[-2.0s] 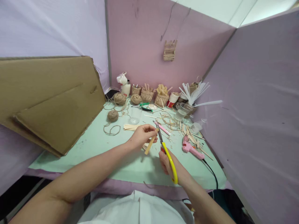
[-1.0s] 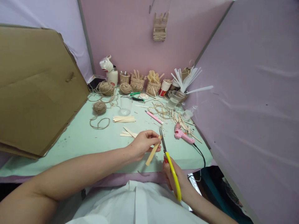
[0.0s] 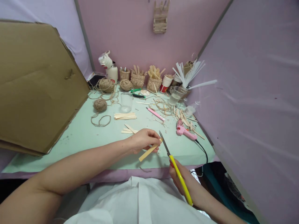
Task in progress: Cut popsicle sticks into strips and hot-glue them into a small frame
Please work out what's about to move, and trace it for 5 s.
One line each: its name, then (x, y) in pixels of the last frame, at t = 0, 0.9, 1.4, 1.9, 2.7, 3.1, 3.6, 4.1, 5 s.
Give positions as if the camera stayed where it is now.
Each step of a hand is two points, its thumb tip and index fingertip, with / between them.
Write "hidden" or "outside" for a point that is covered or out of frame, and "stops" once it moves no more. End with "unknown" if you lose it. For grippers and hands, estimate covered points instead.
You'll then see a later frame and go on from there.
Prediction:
yellow-handled scissors: (172, 160) (177, 163) (176, 162) (176, 162) (176, 163) (178, 162) (180, 151) (180, 135) (165, 113)
wooden popsicle stick: (149, 152) (149, 150) (149, 150) (150, 150) (154, 148) (153, 149) (156, 138) (154, 134) (131, 115)
left hand: (164, 143)/(160, 142) (165, 147)/(162, 147) (166, 147)/(162, 147) (165, 148)/(163, 149) (162, 148)/(156, 138) (161, 149)/(159, 134) (163, 136)/(158, 131) (160, 130)/(155, 126) (132, 113)/(134, 114)
right hand: (168, 165)/(170, 174) (175, 169)/(176, 179) (174, 170)/(177, 179) unknown

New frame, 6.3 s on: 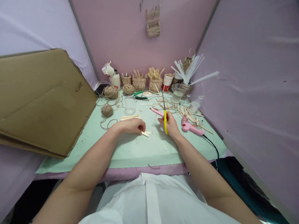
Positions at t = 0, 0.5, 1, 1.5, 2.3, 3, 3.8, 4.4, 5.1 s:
yellow-handled scissors: (165, 113) (164, 114) (164, 114) (166, 105) (167, 107) (165, 109) (168, 110) (163, 115) (164, 114)
wooden popsicle stick: (143, 133) (142, 132) (142, 131) (146, 116) (148, 119) stops
left hand: (140, 133)/(144, 132) (140, 132)/(143, 132) (140, 132)/(145, 129) (150, 114)/(149, 113) (154, 115)/(155, 116) (152, 117)/(155, 118) (151, 116)/(152, 120) stops
right hand: (159, 119)/(164, 118) (158, 119)/(163, 118) (158, 119)/(163, 118) (155, 112)/(161, 111) (153, 112)/(161, 112) (154, 114)/(160, 113) (155, 113)/(160, 113) (153, 115)/(156, 113) (153, 115)/(156, 113)

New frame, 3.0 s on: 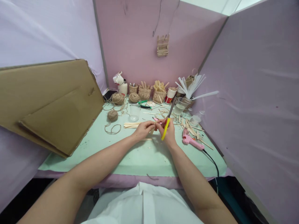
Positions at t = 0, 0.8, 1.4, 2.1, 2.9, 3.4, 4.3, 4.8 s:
yellow-handled scissors: (168, 119) (171, 121) (166, 125) (167, 125) (171, 120) (170, 120) (154, 127) (153, 128)
wooden popsicle stick: (153, 129) (153, 127) (152, 127) (152, 127) (152, 126) (151, 126) (144, 126) (144, 126)
left hand: (155, 126)/(158, 127) (155, 125)/(155, 129) (155, 125)/(153, 130) (155, 125)/(154, 130) (155, 125)/(157, 125) (155, 124)/(156, 126) (148, 116)/(147, 117) (148, 116)/(147, 116)
right hand: (157, 123)/(164, 123) (158, 123)/(164, 123) (156, 124)/(159, 123) (156, 124)/(159, 122) (157, 122)/(164, 123) (157, 122)/(163, 124) (150, 133)/(155, 131) (149, 134)/(155, 131)

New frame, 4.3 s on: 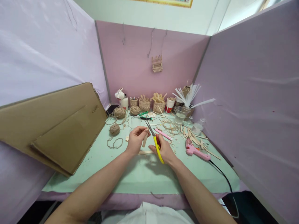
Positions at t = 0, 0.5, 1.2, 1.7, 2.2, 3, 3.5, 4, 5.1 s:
yellow-handled scissors: (155, 139) (154, 140) (161, 150) (168, 158) (170, 158) (172, 157) (182, 140) (179, 139) (167, 156)
wooden popsicle stick: (145, 139) (145, 139) (151, 147) (154, 156) (153, 156) (152, 157) (155, 163) (159, 159) (155, 155)
left hand: (148, 129)/(147, 130) (148, 129)/(147, 129) (155, 136)/(154, 137) (161, 142)/(158, 144) (161, 143)/(160, 144) (162, 144)/(160, 146) (165, 152)/(165, 149) (166, 150)/(166, 152) (159, 140)/(157, 142)
right hand: (151, 146)/(156, 143) (151, 147)/(156, 144) (157, 154)/(163, 156) (164, 161)/(170, 166) (167, 162)/(170, 167) (169, 161)/(174, 168) (166, 149)/(174, 147) (166, 146)/(174, 146) (162, 160)/(168, 167)

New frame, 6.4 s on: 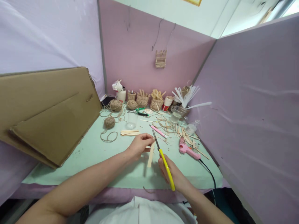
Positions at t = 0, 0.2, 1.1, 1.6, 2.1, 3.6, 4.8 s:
yellow-handled scissors: (162, 154) (162, 155) (170, 148) (172, 142) (173, 141) (164, 151) (163, 152)
wooden popsicle stick: (151, 154) (150, 154) (148, 157) (148, 162) (149, 160) (145, 148) (145, 150)
left hand: (158, 138)/(154, 141) (157, 140)/(154, 141) (159, 145)/(156, 146) (159, 153)/(159, 155) (160, 153)/(158, 154) (155, 135)/(153, 137) (156, 137)/(153, 139)
right hand: (158, 157)/(160, 165) (158, 159)/(162, 167) (162, 151)/(165, 156) (160, 149)/(166, 148) (160, 148)/(167, 148) (162, 157)/(162, 165) (160, 158)/(161, 166)

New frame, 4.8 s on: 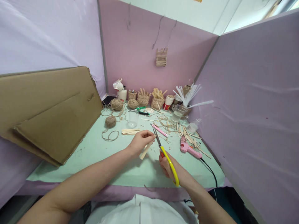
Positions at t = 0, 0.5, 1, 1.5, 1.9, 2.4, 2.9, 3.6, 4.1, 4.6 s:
wooden popsicle stick: (146, 149) (146, 150) (144, 149) (145, 149) (145, 149) (143, 150) (143, 149) (142, 142) (142, 144) (142, 145)

